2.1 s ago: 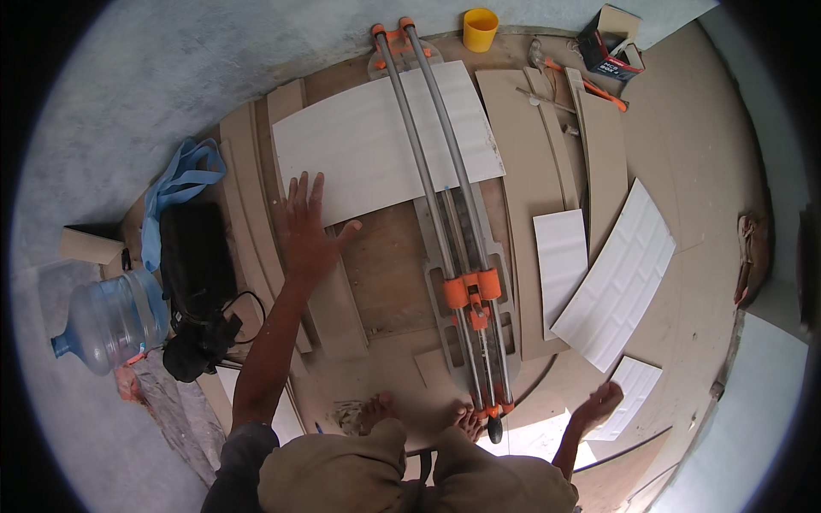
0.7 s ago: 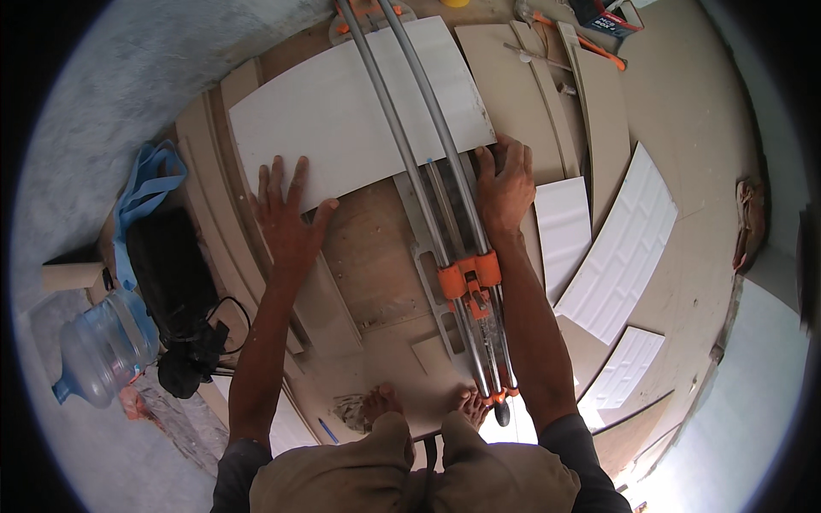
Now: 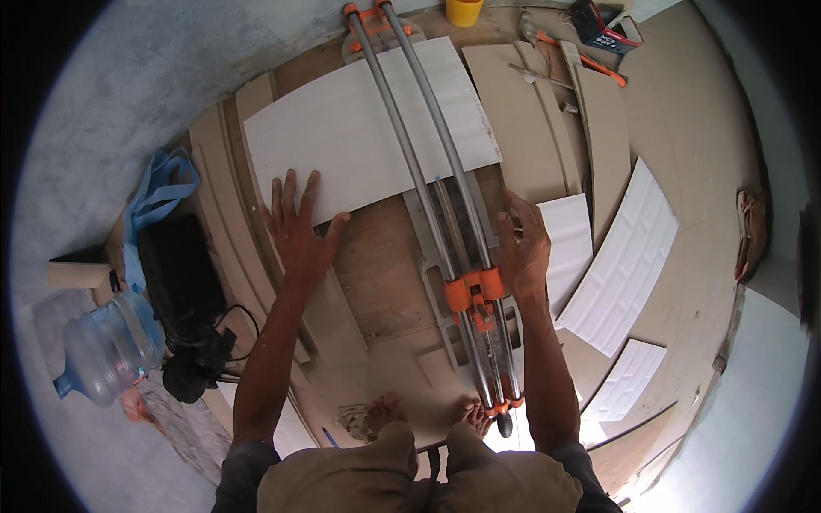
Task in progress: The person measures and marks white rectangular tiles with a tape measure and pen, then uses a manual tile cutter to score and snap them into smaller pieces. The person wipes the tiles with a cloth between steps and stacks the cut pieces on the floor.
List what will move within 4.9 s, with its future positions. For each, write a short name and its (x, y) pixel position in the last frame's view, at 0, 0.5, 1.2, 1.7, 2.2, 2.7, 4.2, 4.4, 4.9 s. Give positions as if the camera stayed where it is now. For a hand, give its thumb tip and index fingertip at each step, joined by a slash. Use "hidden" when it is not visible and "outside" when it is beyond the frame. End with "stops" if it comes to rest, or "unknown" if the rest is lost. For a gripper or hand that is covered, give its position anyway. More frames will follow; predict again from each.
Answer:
white brick-pattern tile: (363, 130) (360, 130) (355, 144) stops
orange tile cutter carriage with lever handle: (475, 291) (486, 291) (460, 213) (433, 169) (439, 156) (442, 157) (361, 28) (359, 16) (339, 13)
left hand: (348, 215)/(314, 175) (352, 214)/(316, 173) (363, 230)/(347, 196) (429, 241)/(421, 213) (433, 237)/(426, 217) (366, 213)/(361, 175) stops
right hand: (508, 219)/(510, 198) (501, 423)/(517, 416) (512, 397)/(517, 390) (503, 354)/(509, 347) (498, 335)/(502, 325) (493, 328)/(504, 296) (432, 169)/(431, 129) (423, 151)/(423, 113) (421, 117)/(439, 94)

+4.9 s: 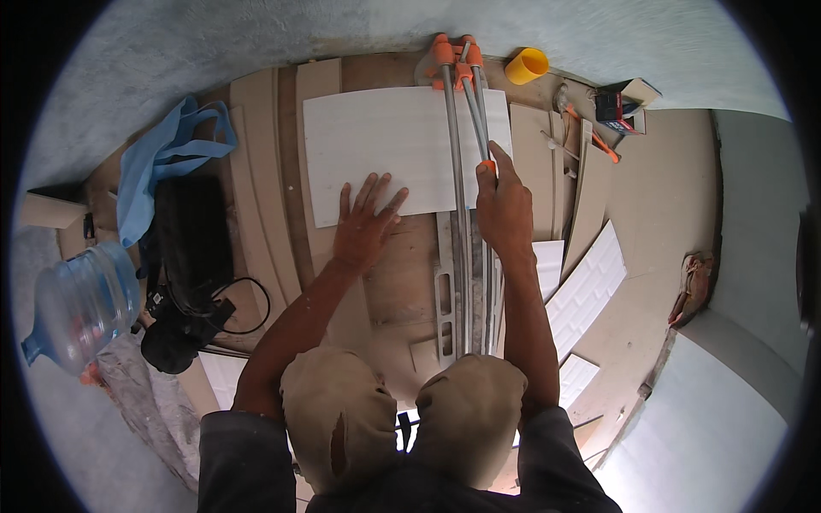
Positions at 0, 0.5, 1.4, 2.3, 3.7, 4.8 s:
white brick-pattern tile: (391, 151) (391, 153) hidden hidden (359, 146) (275, 99)
orange tile cutter carriage with lever handle: (459, 56) (458, 58) (457, 58) (456, 58) (453, 292) (475, 291)
right hand: (485, 166)/(496, 148) (480, 171)/(488, 160) (475, 174)/(486, 172) (461, 179)/(486, 175) (465, 400)/(473, 397) (501, 369)/(488, 337)

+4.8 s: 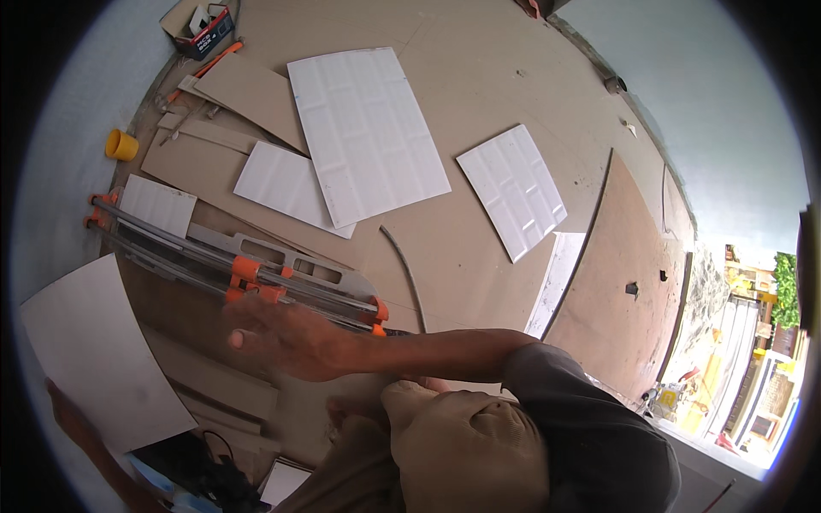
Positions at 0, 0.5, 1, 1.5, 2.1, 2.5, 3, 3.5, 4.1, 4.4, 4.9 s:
white brick-pattern tile: (103, 353) (300, 237) (470, 228) (543, 243) (561, 211) (542, 211) (523, 193) (519, 191) (520, 192) (518, 190) (511, 188)
left hand: (52, 377)/(61, 368) (137, 218)/(157, 220) (253, 283)/(248, 262) (270, 341)/(267, 328) (274, 354)/(272, 348) (270, 358)/(270, 352) stops
right hand: (241, 334)/(242, 312) (409, 238)/(361, 242) (531, 253)/(509, 253) (569, 276)/(559, 265) (570, 249)/(564, 239) (548, 246)/(537, 233) (509, 214)/(499, 210) (498, 210)/(481, 204) (495, 209)/(477, 205) (501, 213)/(483, 212) (542, 233)/(547, 232)

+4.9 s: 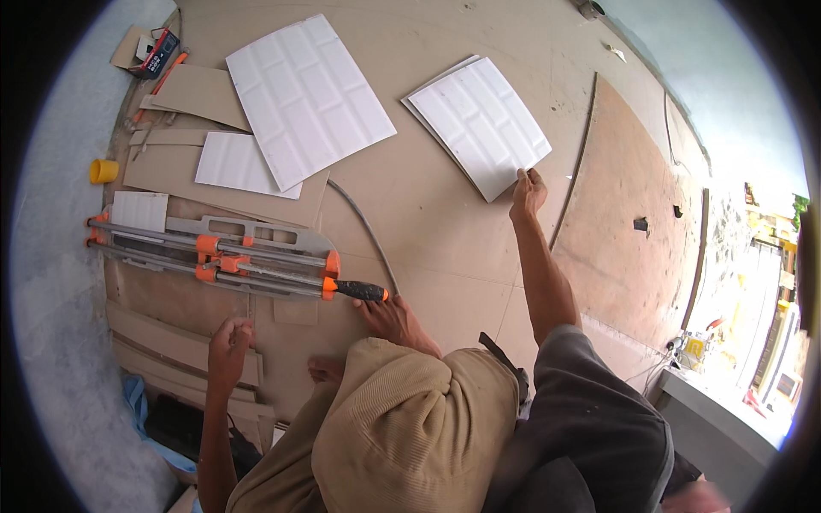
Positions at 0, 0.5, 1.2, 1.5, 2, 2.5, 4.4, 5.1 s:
left hand: (245, 326)/(249, 324) (247, 327)/(250, 325) (246, 327)/(250, 324) (241, 326)/(240, 319) (372, 194)/(365, 186) (434, 117)/(409, 99) (408, 115)/(390, 96) (408, 120)/(391, 95)
right hand: (523, 167)/(532, 167) (520, 168)/(530, 164) (517, 166)/(536, 162) (489, 111)/(522, 94) (488, 90)/(514, 83) (486, 92)/(511, 84) (473, 223)/(487, 194) (477, 218)/(485, 195)

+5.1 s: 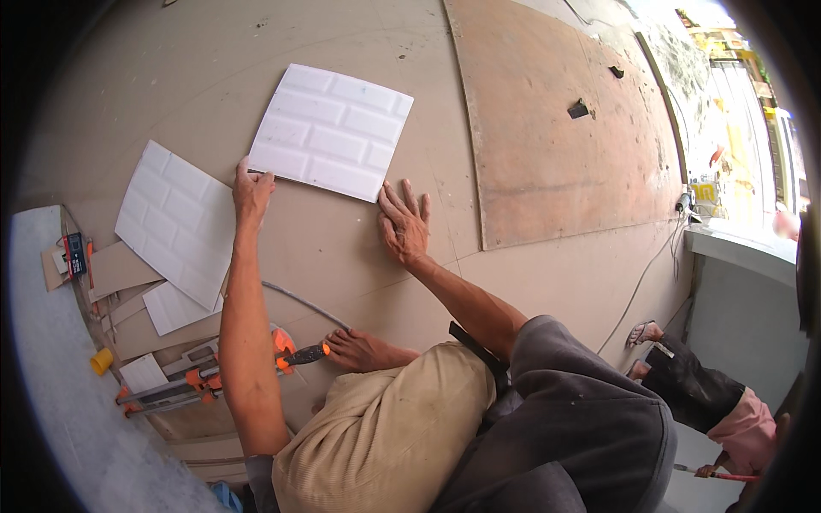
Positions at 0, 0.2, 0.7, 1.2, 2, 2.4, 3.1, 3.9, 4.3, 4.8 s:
white brick-pattern tile: (331, 131) (329, 132) (328, 131) (329, 132) (327, 131) (324, 133) (307, 142) stops
large white brick-pattern tile: (177, 222) (177, 222) (177, 222) (177, 222) (177, 222) (177, 222) (177, 222) (175, 225) (179, 218) (137, 266)
left hand: (269, 173)/(245, 159) (269, 173)/(245, 160) (268, 170)/(244, 162) (264, 172)/(243, 161) (268, 173)/(246, 159) (281, 169)/(254, 160) (289, 169)/(255, 163) (182, 270)/(180, 278) (178, 262)/(183, 269) (126, 347)/(153, 335)
right hand: (384, 216)/(380, 189) (384, 215)/(379, 190) (382, 214)/(380, 187) (379, 215)/(377, 187) (386, 214)/(382, 186) (394, 211)/(393, 185) (391, 209)/(400, 179) (217, 170)/(234, 149) (216, 143)/(236, 151) (154, 193)/(176, 211)

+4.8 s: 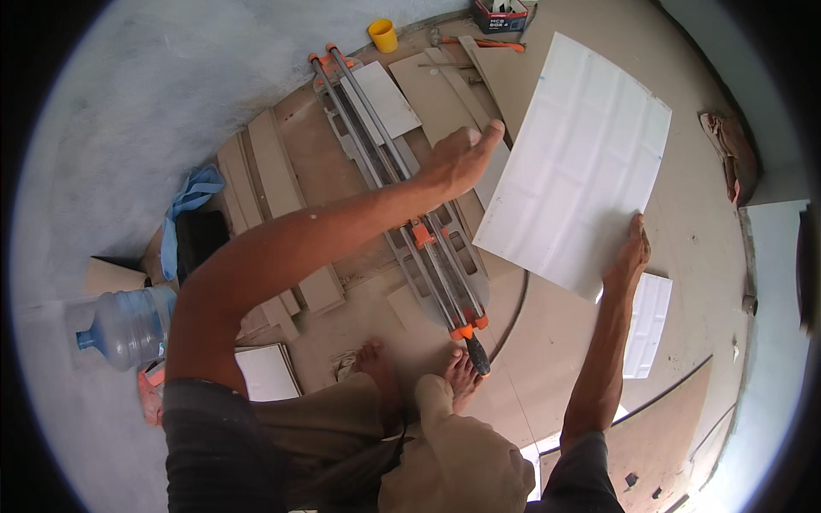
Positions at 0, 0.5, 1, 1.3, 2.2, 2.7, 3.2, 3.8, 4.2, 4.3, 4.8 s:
narrow white tile offcut: (384, 101) (384, 101) (383, 100) (383, 100) (503, 178) (503, 192) (499, 190) (487, 173) stops
large white brick-pattern tile: (577, 167) (259, 131) (212, 230) (229, 243) (246, 245) (261, 242) (262, 246) (257, 230) (264, 225) (269, 221) (299, 200)
left hand: (497, 125)/(474, 150) (152, 171)/(189, 173) (157, 299)/(175, 285) (171, 307)/(192, 294) (185, 304)/(205, 291) (193, 294)/(213, 284) (197, 295)/(220, 287) (181, 229)/(199, 242) (203, 201)/(210, 219) (211, 195)/(220, 211) (247, 167)/(256, 185)
right hand: (641, 211)/(618, 224) (435, 125)/(406, 143) (407, 126)/(406, 132) (409, 123)/(411, 129) (554, 218)/(556, 225) (545, 236)/(543, 242) (541, 233)/(544, 245) (507, 183)/(502, 188) (458, 152)/(453, 160) (445, 149)/(443, 157) (412, 148)/(416, 149)

